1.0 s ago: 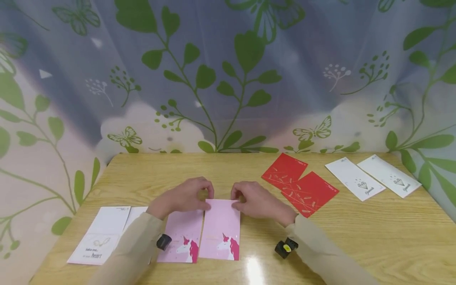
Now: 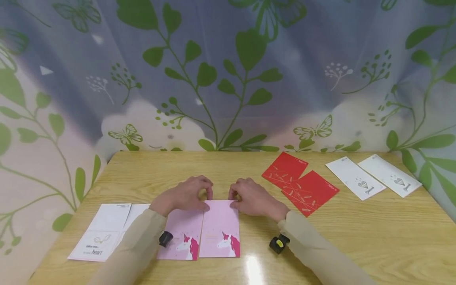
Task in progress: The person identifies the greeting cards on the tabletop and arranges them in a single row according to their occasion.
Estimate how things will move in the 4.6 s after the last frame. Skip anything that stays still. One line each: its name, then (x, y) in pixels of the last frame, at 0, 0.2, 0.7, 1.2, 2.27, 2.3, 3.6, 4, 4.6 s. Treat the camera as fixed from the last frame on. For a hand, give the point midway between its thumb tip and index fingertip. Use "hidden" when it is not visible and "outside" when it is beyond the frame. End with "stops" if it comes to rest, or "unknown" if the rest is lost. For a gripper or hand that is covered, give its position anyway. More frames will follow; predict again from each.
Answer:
left hand: (210, 201) (210, 202) (210, 202) (210, 202) (210, 203) (210, 203) (214, 167) (228, 165) (250, 168)
right hand: (231, 201) (231, 201) (230, 202) (230, 201) (230, 202) (230, 202) (257, 171) (283, 162) (291, 173)

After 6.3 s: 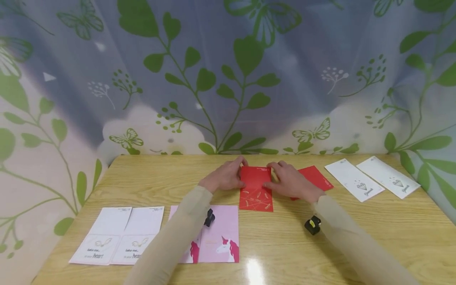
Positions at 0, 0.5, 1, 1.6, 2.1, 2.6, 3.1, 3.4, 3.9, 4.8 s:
red card with gold pattern: (256, 188) (257, 187) (263, 186) (264, 206) (263, 222) (262, 230) stops
red card with gold pattern: (312, 180) (304, 168) (300, 171) (300, 171) (300, 171) (300, 171) (300, 171) (300, 171) (300, 171) (271, 177)
left hand: (245, 174) (247, 173) (251, 169) (250, 182) (249, 197) (248, 202) (248, 205) (248, 206) (249, 205) (251, 177)
right hand: (263, 174) (265, 170) (269, 165) (270, 181) (270, 197) (269, 204) (268, 207) (268, 207) (268, 209) (278, 182)

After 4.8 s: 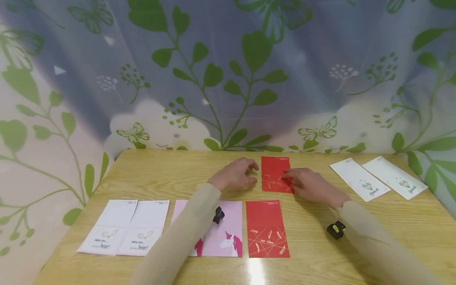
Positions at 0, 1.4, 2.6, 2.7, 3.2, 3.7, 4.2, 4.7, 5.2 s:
red card with gold pattern: (276, 174) (263, 175) (272, 168) (275, 167) (287, 175) (297, 188) (306, 201) (309, 213) (306, 221)
left hand: (255, 174) (250, 167) (253, 155) (255, 155) (266, 159) (276, 168) (286, 180) (288, 191) (286, 196)
right hand: (282, 180) (271, 179) (285, 151) (286, 149) (291, 153) (300, 165) (310, 177) (311, 190) (310, 197)

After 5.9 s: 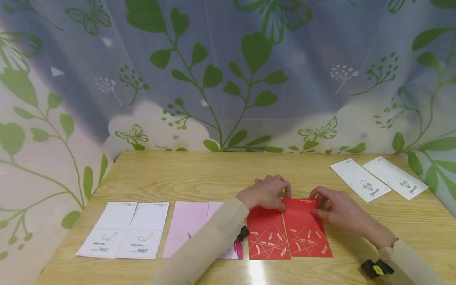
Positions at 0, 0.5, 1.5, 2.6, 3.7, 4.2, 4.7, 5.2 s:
white diamond card: (361, 180) (361, 180) (361, 180) (361, 180) (361, 180) (361, 180) (357, 177) (322, 174)
left hand: (285, 202) (285, 204) (285, 203) (285, 204) (281, 181) unknown
right hand: (307, 203) (306, 205) (305, 205) (304, 205) (309, 191) (320, 179) (337, 180) (312, 176)

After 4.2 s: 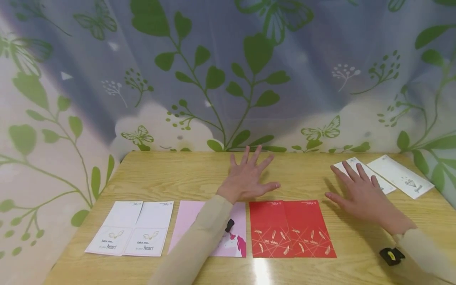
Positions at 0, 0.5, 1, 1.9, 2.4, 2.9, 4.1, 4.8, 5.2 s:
white diamond card: (363, 173) (360, 176) (324, 173) (298, 172) (306, 166) (326, 169) (356, 211) (354, 224) (354, 227)
right hand: (323, 178) (341, 179) (315, 175) (300, 170) (309, 149) (325, 147) (352, 187) (350, 201) (347, 204)

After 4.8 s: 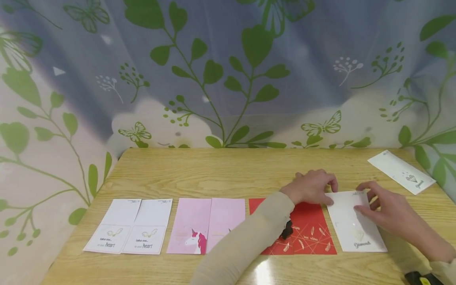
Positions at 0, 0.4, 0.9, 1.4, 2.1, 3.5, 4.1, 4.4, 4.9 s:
white diamond card: (401, 172) (401, 172) (401, 172) (401, 172) (401, 172) (395, 168) (329, 172) (317, 171) (317, 169)
left hand: (328, 195) (327, 198) (326, 198) (327, 200) (327, 198) (336, 173) (306, 164) (299, 164) (296, 158)
right hand: (350, 197) (348, 200) (345, 201) (346, 204) (346, 203) (382, 166) (325, 172) (315, 172) (317, 164)

